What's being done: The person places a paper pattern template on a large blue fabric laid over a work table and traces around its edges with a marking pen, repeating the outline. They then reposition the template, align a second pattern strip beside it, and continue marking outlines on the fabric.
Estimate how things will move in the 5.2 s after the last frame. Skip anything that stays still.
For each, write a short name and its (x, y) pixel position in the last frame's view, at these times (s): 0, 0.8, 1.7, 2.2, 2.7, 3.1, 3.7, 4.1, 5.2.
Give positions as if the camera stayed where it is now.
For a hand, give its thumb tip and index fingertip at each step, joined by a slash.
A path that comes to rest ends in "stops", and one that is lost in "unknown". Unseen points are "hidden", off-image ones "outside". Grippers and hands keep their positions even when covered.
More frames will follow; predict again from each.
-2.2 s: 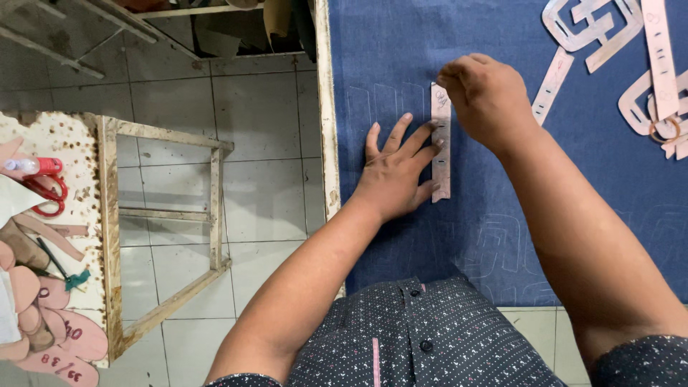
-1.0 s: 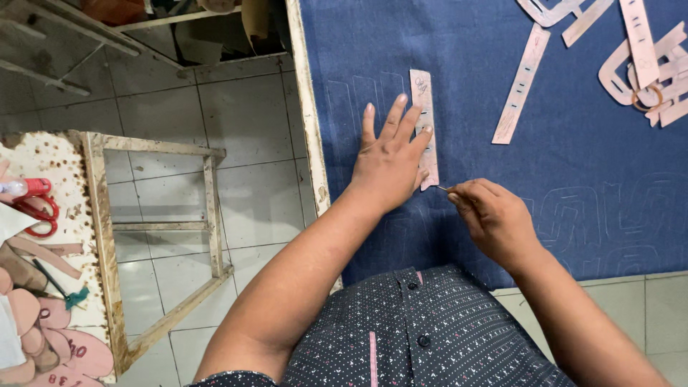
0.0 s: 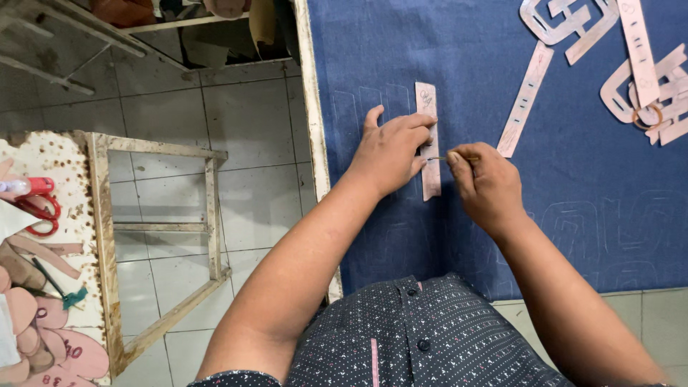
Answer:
pink paper strip template with black lettering: (429, 141) (427, 142) (427, 141) (423, 139) (438, 125) (441, 138) (435, 128) stops
thin marking pen: (439, 158) (437, 148) (432, 127) hidden hidden hidden (460, 159) stops
pink slotted paper strip with faint red markings: (526, 100) (526, 100) (526, 100) (548, 76) stops
left hand: (421, 159)/(427, 144) (420, 160)/(419, 148) (419, 162)/(420, 141) (415, 162)/(416, 119) (406, 152)/(401, 108) (405, 148)/(410, 114) (425, 159)/(429, 125) (425, 158)/(429, 121) (432, 176)/(440, 134)
right hand: (450, 155)/(456, 154) (443, 150)/(449, 149) (441, 132)/(441, 129) (498, 121)/(508, 95) (465, 77)/(477, 62) (451, 196)/(454, 184) (448, 173)/(446, 133) (445, 187)/(445, 130) (450, 185)/(448, 131)

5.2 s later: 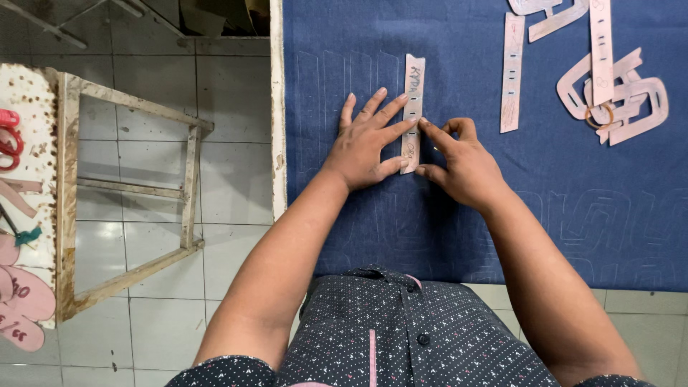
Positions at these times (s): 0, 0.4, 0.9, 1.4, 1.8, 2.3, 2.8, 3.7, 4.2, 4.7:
pink paper strip template with black lettering: (413, 114) (414, 114) (417, 102) (420, 105) (420, 96) (420, 109) (420, 115) stops
thin marking pen: (436, 147) (438, 139) (432, 110) (424, 81) (419, 55) (424, 115) (429, 171) (416, 119) (422, 136) (423, 119)
left hand: (404, 164)/(415, 123) (405, 166)/(414, 122) (430, 166)/(423, 145) (427, 157)/(423, 137) (423, 142)/(426, 133) (415, 138)/(424, 119) (412, 136)/(421, 120) (409, 121)/(419, 120) (409, 139)/(408, 130) (407, 140)/(406, 132)
right hand: (421, 174)/(424, 120) (426, 155)/(423, 124) (413, 115)/(414, 113) (416, 70)/(419, 72) (424, 48)/(424, 46) (437, 101)/(440, 104) (437, 178)/(438, 174) (424, 124)/(426, 118) (432, 135)/(433, 130) (434, 119)/(436, 117)

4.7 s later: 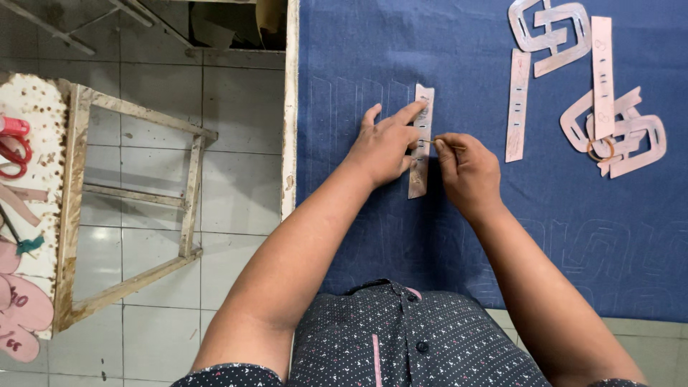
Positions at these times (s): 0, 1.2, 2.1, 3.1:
pink paper strip template with black lettering: (421, 141) (441, 139) stops
thin marking pen: (428, 141) (459, 179) hidden (437, 129)
left hand: (411, 160)/(410, 152) (429, 172)/(434, 128) (425, 174)/(432, 133) (431, 184)/(434, 136)
right hand: (438, 142)/(440, 139) (444, 196)/(451, 158) (437, 199)/(445, 161) (443, 120)/(445, 116)

